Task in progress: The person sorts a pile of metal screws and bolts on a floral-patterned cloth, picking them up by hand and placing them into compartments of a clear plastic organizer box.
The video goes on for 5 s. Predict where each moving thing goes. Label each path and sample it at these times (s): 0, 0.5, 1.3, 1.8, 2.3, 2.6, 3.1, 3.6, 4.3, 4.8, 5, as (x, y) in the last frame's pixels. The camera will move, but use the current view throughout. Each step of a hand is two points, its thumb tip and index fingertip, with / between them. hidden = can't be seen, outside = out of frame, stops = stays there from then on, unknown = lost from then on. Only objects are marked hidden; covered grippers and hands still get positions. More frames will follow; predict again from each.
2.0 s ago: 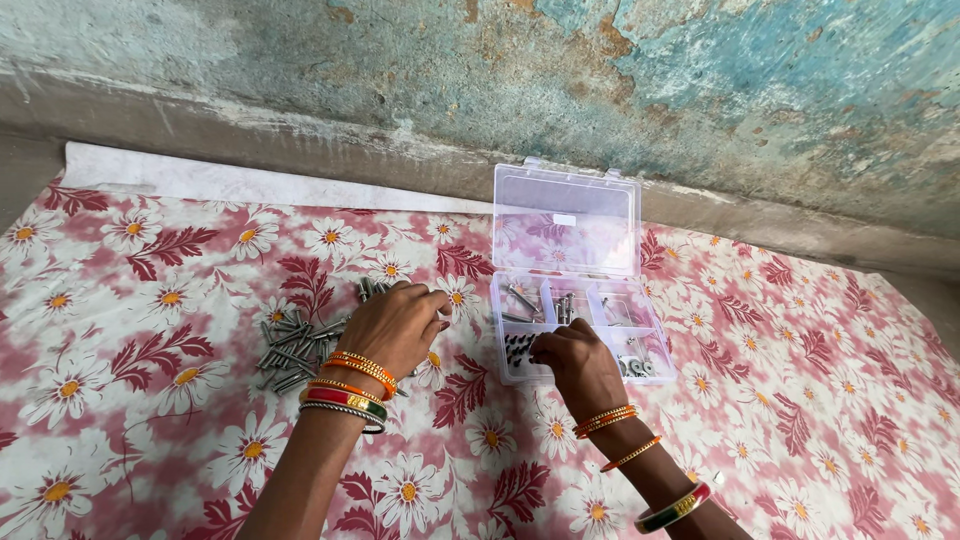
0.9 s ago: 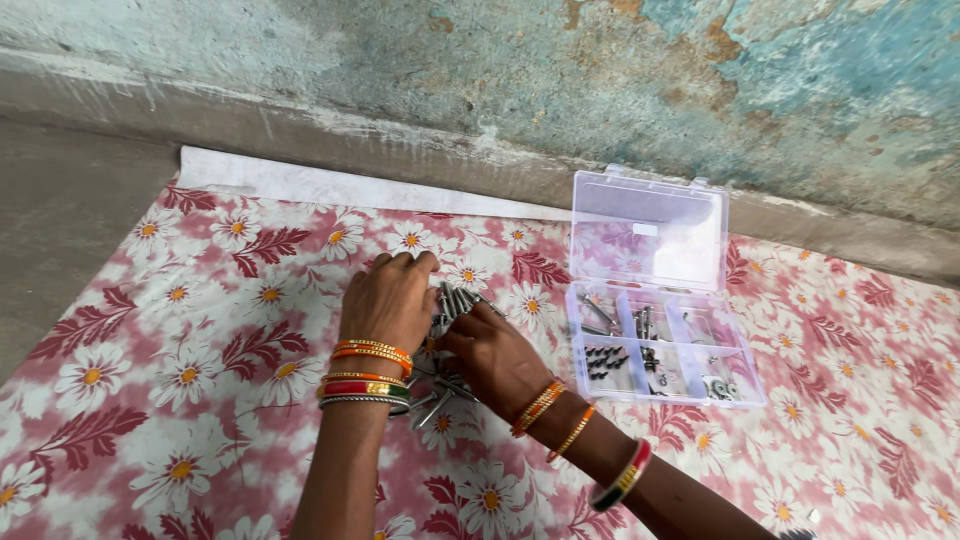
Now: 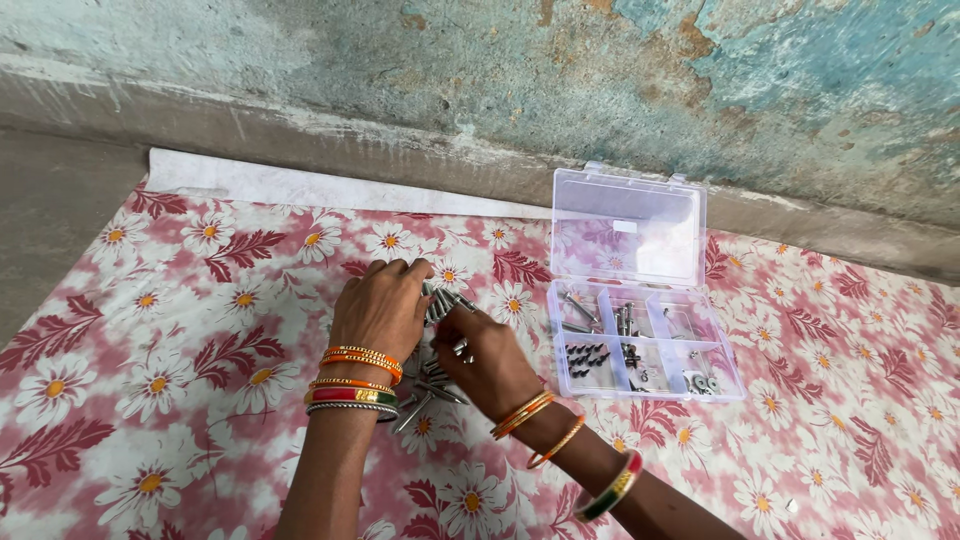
left hand: (427, 301)/(423, 274) (483, 318)/(485, 297) (488, 323)/(489, 304) (414, 288)/(415, 266) (405, 291)/(411, 268) (429, 296)/(429, 277) (502, 338)/(502, 315) (492, 329)/(493, 313) (378, 295)/(390, 272) (386, 300)/(391, 277) (402, 292)/(406, 276)
right hand: (443, 350)/(446, 339) (544, 335)/(549, 323) (592, 358)/(590, 354) (477, 348)/(459, 335) (416, 346)/(406, 333) (467, 333)/(466, 325) (608, 345)/(610, 342) (597, 361)/(597, 359) (425, 360)/(416, 340) (402, 348)/(395, 334) (436, 337)/(433, 332)

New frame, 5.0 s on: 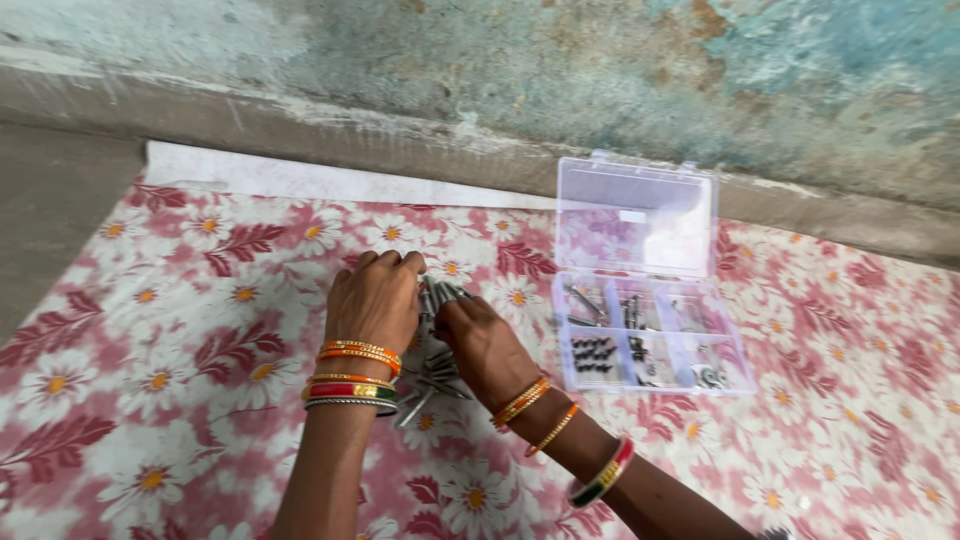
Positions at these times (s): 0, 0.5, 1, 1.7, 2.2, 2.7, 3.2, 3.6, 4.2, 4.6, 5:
left hand: (411, 287)/(415, 271) (516, 315)/(519, 300) (509, 315)/(509, 301) (461, 342)/(462, 334) (432, 412)/(444, 365) (414, 396)/(411, 331) (445, 426)/(399, 335) (458, 421)/(387, 331) (407, 323)/(405, 294) (396, 330)/(423, 312) (406, 325)/(418, 311)
right hand: (446, 332)/(443, 327) (620, 325)/(616, 319) (620, 354)/(619, 349) (481, 437)/(481, 381) (483, 450)/(476, 391) (479, 442)/(473, 385) (487, 439)/(474, 383) (483, 440)/(472, 382) (491, 440)/(481, 392) (500, 434)/(487, 395) (496, 431)/(482, 395)

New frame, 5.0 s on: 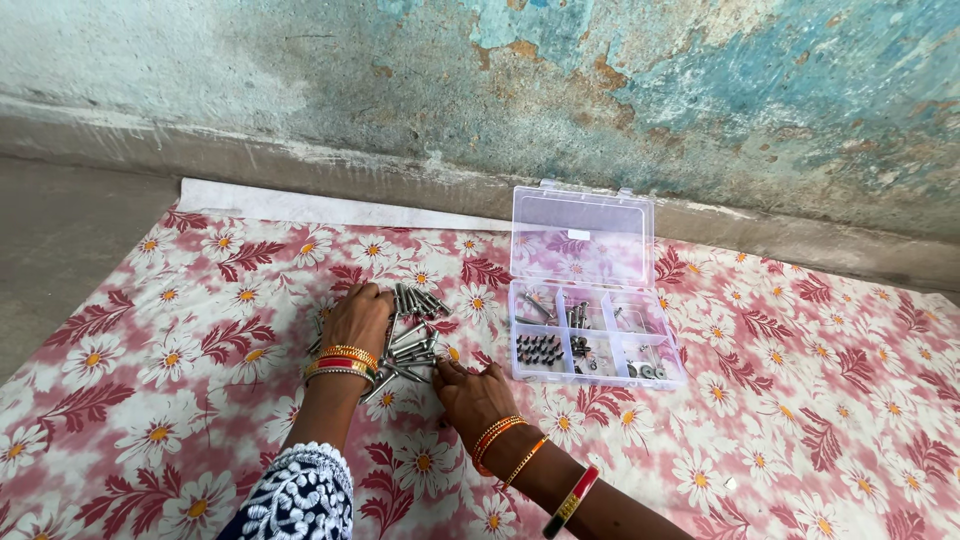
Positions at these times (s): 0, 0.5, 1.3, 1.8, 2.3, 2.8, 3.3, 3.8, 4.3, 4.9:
small black screw: hidden hidden (471, 331) (550, 322) hidden hidden hidden hidden hidden hidden
small black screw: hidden hidden hidden hidden (489, 333) (495, 345) (504, 337) (550, 348) hidden hidden
left hand: (375, 315)/(386, 305) (386, 329)/(375, 316) (463, 332)/(465, 325) (477, 338)/(481, 332) (483, 341)/(484, 336) (489, 344)/(490, 340) (493, 349)/(493, 338) (487, 343)/(489, 334) (476, 335)/(482, 328) (360, 320)/(361, 303)
right hand: (446, 406)/(437, 375) (442, 410)/(434, 374) (481, 323)/(473, 313) (558, 319)/(556, 313) (563, 352)/(559, 349) (510, 347)/(505, 331) (517, 334)/(513, 331) (555, 344)/(554, 342) (550, 336)/(548, 333) (442, 400)/(440, 334)

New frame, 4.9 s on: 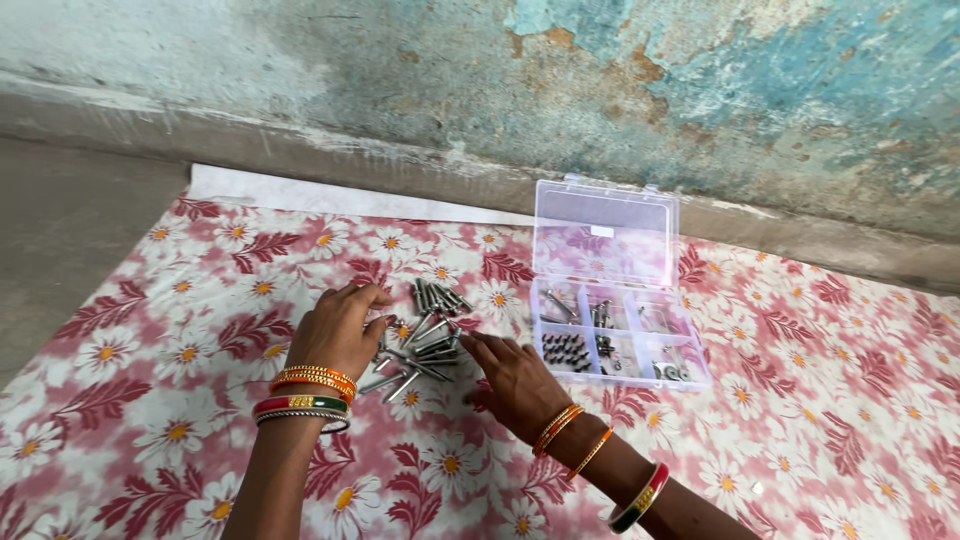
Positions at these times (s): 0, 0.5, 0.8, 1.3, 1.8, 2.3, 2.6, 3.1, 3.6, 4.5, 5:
left hand: (382, 320)/(383, 302) (367, 358)/(368, 361) (377, 366)/(375, 361) (383, 358)/(369, 361) (450, 346)/(438, 342) (513, 353)/(513, 346) (502, 343)/(506, 333) (442, 319)/(439, 285) (351, 344)/(357, 335) (372, 351)/(378, 328) (420, 326)/(422, 314)
right hand: (465, 402)/(463, 334) (465, 426)/(468, 337) (465, 423)/(465, 343) (462, 424)/(469, 340) (482, 381)/(488, 338) (556, 344)/(547, 333) (668, 320)/(663, 311) (536, 343)/(534, 314) (474, 406)/(465, 343) (494, 410)/(467, 346) (475, 382)/(471, 335)

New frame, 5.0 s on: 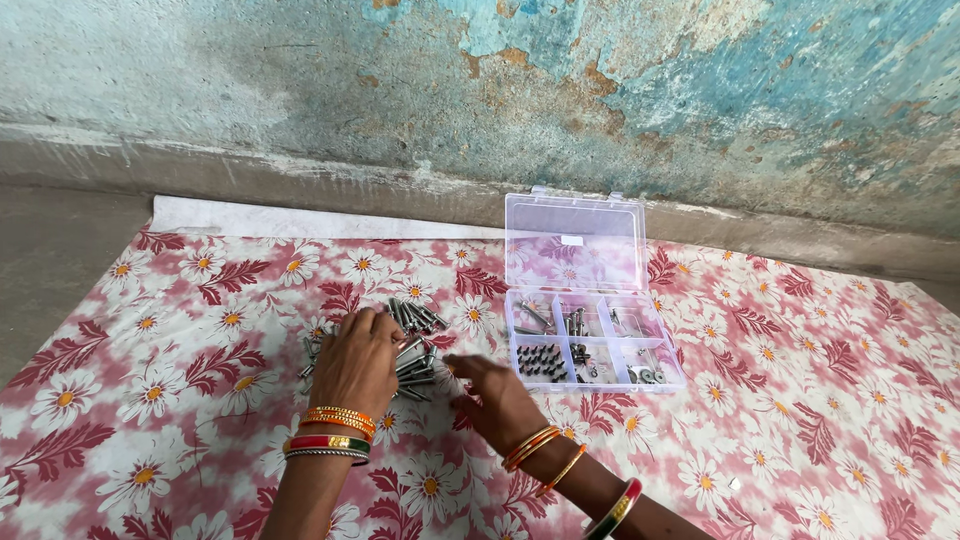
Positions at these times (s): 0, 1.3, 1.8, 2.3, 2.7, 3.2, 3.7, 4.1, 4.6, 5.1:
short silver screw: hidden (484, 379) (484, 375) (476, 373) (477, 374) (485, 365) (607, 314) (618, 321) stops
left hand: (392, 347)/(393, 334) (465, 386)/(461, 374) (468, 386)/(462, 375) (461, 374)/(455, 374) (460, 374)/(454, 371) (464, 371)/(462, 363) (456, 365)/(460, 336) (453, 363)/(456, 336) (385, 351)/(383, 318) (353, 403)/(347, 388)
right hand: (450, 399)/(444, 353) (494, 376)/(493, 374) (492, 372)/(496, 381) (491, 375)/(487, 369) (489, 377)/(485, 370) (500, 369)/(494, 364) (623, 323)/(621, 313) (620, 320)/(621, 308) (460, 426)/(455, 376) (442, 455)/(446, 375)

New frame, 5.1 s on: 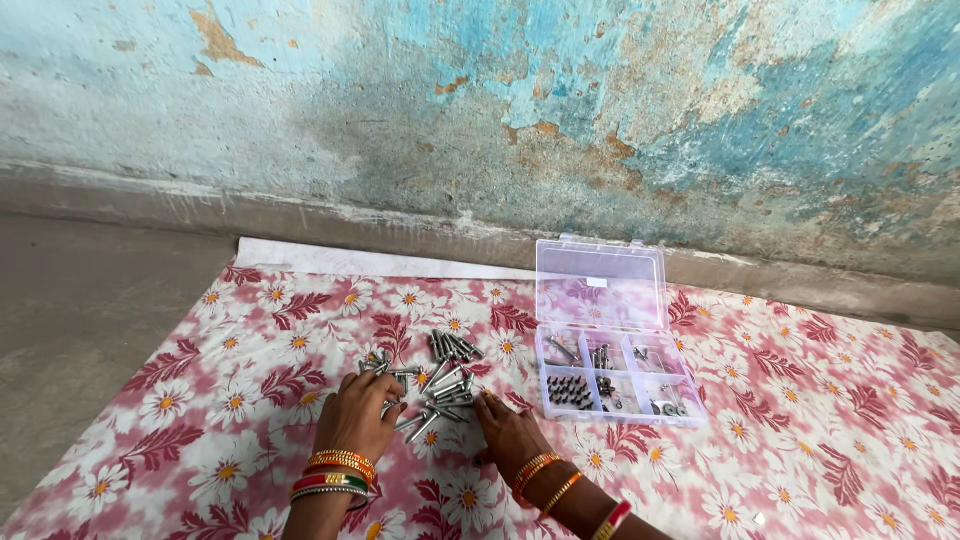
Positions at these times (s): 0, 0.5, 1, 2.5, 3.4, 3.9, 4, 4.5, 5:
left hand: (399, 409)/(394, 396) (404, 421)/(397, 412) (416, 404)/(410, 396) (487, 411)/(487, 407) (484, 407)/(485, 403) (476, 401)/(474, 405) (479, 400)/(475, 404) (478, 398)/(477, 401) (483, 408)/(482, 404)
right hand: (472, 466)/(479, 393) (469, 464)/(477, 388) (465, 461)/(474, 386) (511, 416)/(508, 407) (511, 406)/(511, 424) (505, 417)/(509, 401) (507, 416)/(508, 404) (510, 415)/(508, 406) (508, 411)/(506, 413)

